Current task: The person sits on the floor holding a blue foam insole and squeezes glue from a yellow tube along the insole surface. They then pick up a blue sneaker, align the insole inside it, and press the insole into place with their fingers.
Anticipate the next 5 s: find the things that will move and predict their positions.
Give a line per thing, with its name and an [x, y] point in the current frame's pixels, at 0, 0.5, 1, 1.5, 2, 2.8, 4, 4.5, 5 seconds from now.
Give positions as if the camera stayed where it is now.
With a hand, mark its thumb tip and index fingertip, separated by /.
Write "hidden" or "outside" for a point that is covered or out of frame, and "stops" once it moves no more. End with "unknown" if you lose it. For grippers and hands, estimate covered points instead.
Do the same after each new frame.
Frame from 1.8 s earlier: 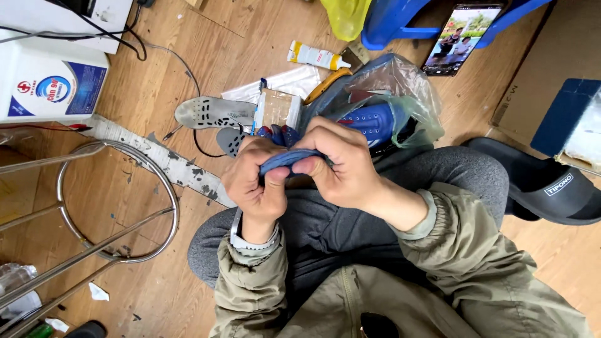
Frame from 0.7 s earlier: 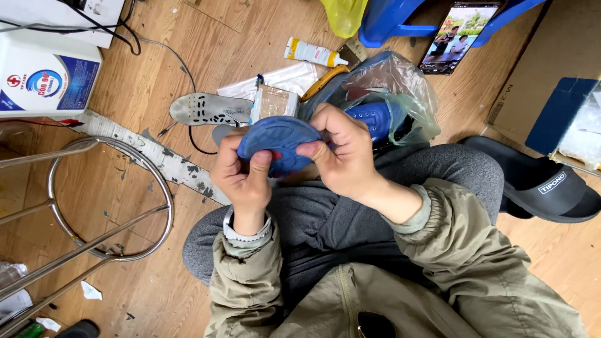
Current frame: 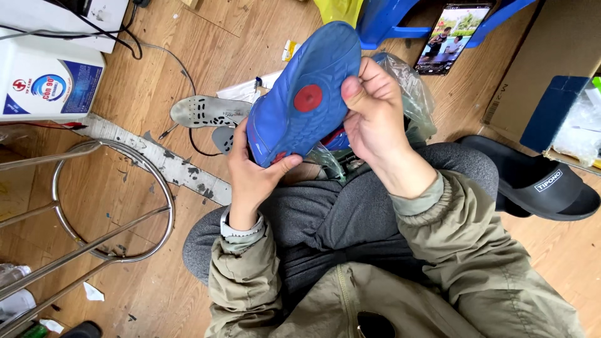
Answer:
blue sneaker with red trim: [302, 97] [298, 99] [236, 139] [212, 159] [213, 158] [225, 161] [261, 129] [271, 126] [265, 130]
left hand: [300, 161]/[258, 115] [279, 166]/[234, 125] [169, 183]/[154, 148] [152, 197]/[127, 166] [153, 187]/[131, 161] [172, 176]/[157, 143] [271, 148]/[264, 139] [276, 146]/[270, 141] [271, 149]/[266, 145]
right hand: [345, 84]/[341, 77] [349, 75]/[342, 66] [295, 128]/[285, 124] [278, 158]/[279, 151] [278, 157]/[274, 115] [281, 158]/[276, 150] [279, 154]/[283, 135] [458, 66]/[468, 51] [461, 47]/[466, 57]

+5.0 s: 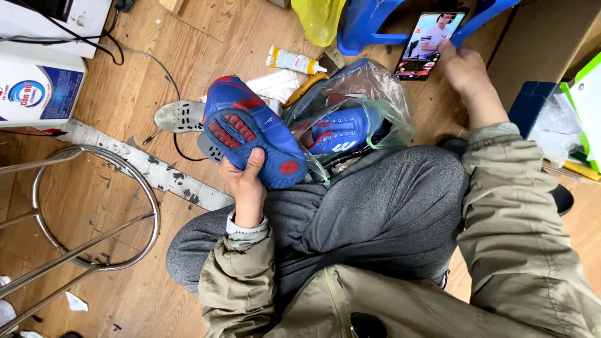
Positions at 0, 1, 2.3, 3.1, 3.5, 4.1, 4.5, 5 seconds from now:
blue sneaker with red trim: [252, 131] [242, 127] [234, 83] [305, 107] [307, 99] [291, 106] [258, 119] [260, 119]
left hand: [258, 151]/[253, 147] [254, 147]/[243, 142] [269, 155]/[256, 137] [293, 173]/[288, 154] [289, 165]/[279, 153] [258, 161]/[248, 147] [218, 162]/[202, 149] [222, 159]/[203, 153]
right hand: [443, 48]/[448, 58] [266, 159]/[279, 145] [271, 149]/[276, 128] [326, 57]/[314, 28] [336, 47]/[333, 18] [354, 58]/[342, 43] [313, 74]/[303, 63] [312, 76]/[300, 59]

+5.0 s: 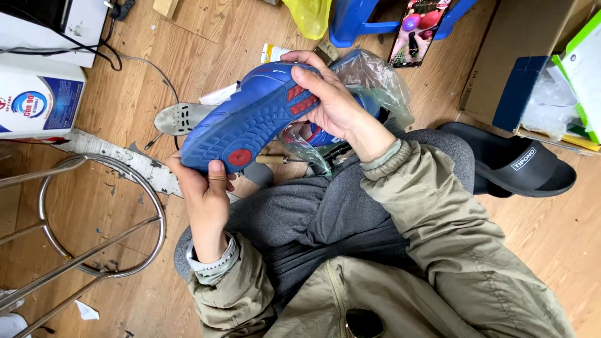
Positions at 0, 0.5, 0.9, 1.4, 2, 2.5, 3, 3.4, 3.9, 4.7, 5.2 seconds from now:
blue sneaker with red trim: [249, 117] [205, 154] [238, 157] [262, 175] [260, 185] [251, 183] [253, 186] [262, 176] [273, 170] [278, 183] [280, 198]
left hand: [214, 158]/[196, 153] [176, 181]/[110, 149] [247, 154]/[189, 141] [221, 170]/[224, 136] [213, 145]/[207, 141] [185, 148]/[202, 118] [211, 163]/[228, 129] [218, 155]/[240, 126] [232, 155]/[258, 127] [249, 156]/[246, 158] [254, 164]/[255, 178]
right hand: [297, 73]/[285, 57] [267, 112]/[251, 142] [268, 136]/[266, 170] [270, 152]/[269, 186] [280, 145]/[272, 157] [300, 200]/[238, 150] [272, 186]/[248, 170] [282, 172]/[256, 144] [295, 149]/[271, 130] [300, 181]/[260, 128] [259, 162]/[252, 154]

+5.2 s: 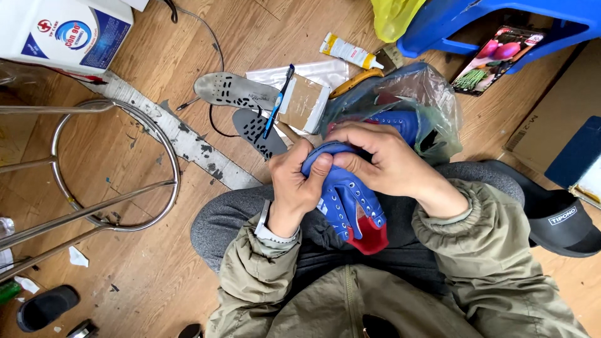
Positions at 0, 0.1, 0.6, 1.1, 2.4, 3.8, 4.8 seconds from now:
blue sneaker with red trim: [346, 195] [347, 195] [352, 199] [356, 191] [385, 134] [319, 161] [327, 181]
left hand: [328, 154]/[318, 168] [328, 156]/[324, 156] [339, 161]/[332, 152] [346, 161]/[341, 139] [429, 209]/[340, 162] [333, 183]/[257, 153] [299, 148]/[259, 132]
right hand: [334, 154]/[325, 143] [339, 148]/[331, 140] [340, 158]/[337, 148] [359, 131]/[355, 128] [415, 83]/[401, 90] [351, 144]/[359, 143] [394, 201]/[400, 172]

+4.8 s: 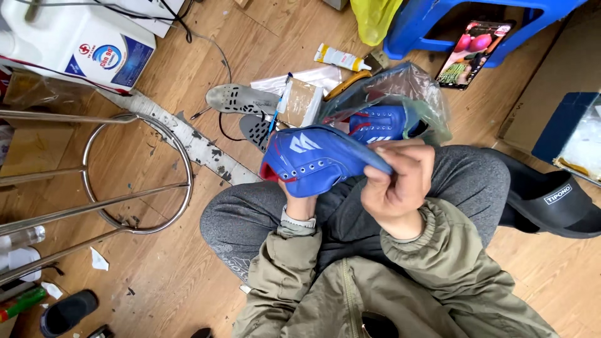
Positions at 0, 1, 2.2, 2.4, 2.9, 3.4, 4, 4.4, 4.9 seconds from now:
blue sneaker with red trim: [317, 160] [321, 154] [331, 207] [334, 209] [340, 199] [338, 197] [337, 201] [335, 198] [341, 199]
left hand: [295, 135]/[260, 124] [292, 165]/[289, 151] [330, 230]/[330, 188] [343, 223]/[350, 185] [336, 217]/[341, 184] [336, 219]/[345, 185] [335, 217]/[345, 183] [335, 216]/[346, 182] [340, 215]/[348, 182]
right hand: [370, 165]/[378, 145] [371, 146]/[378, 132] [334, 150]/[338, 147] [332, 149]/[333, 144] [341, 145]/[342, 141] [345, 143]/[343, 137] [345, 145]/[345, 144] [344, 146]/[343, 147] [344, 149]/[341, 142]

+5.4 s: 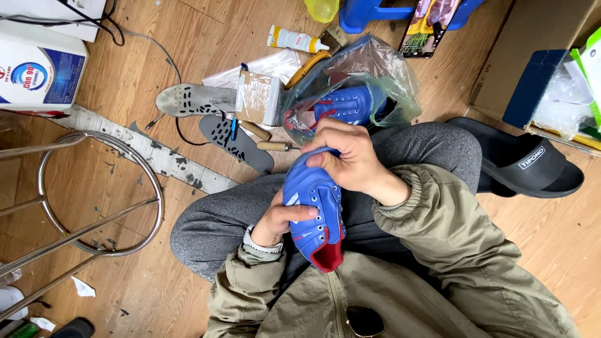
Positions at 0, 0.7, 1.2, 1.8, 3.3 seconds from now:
blue sneaker with red trim: [314, 207] [311, 204] [312, 208] [314, 192] [281, 168]
left hand: [314, 217]/[313, 176] [313, 220]/[312, 174] [316, 223]/[318, 165] [306, 185]/[304, 170] [258, 145]/[262, 126]
right hand: [303, 160]/[303, 154] [311, 161]/[307, 150] [315, 169]/[308, 158] [314, 157]/[308, 158] [254, 144]/[261, 137]

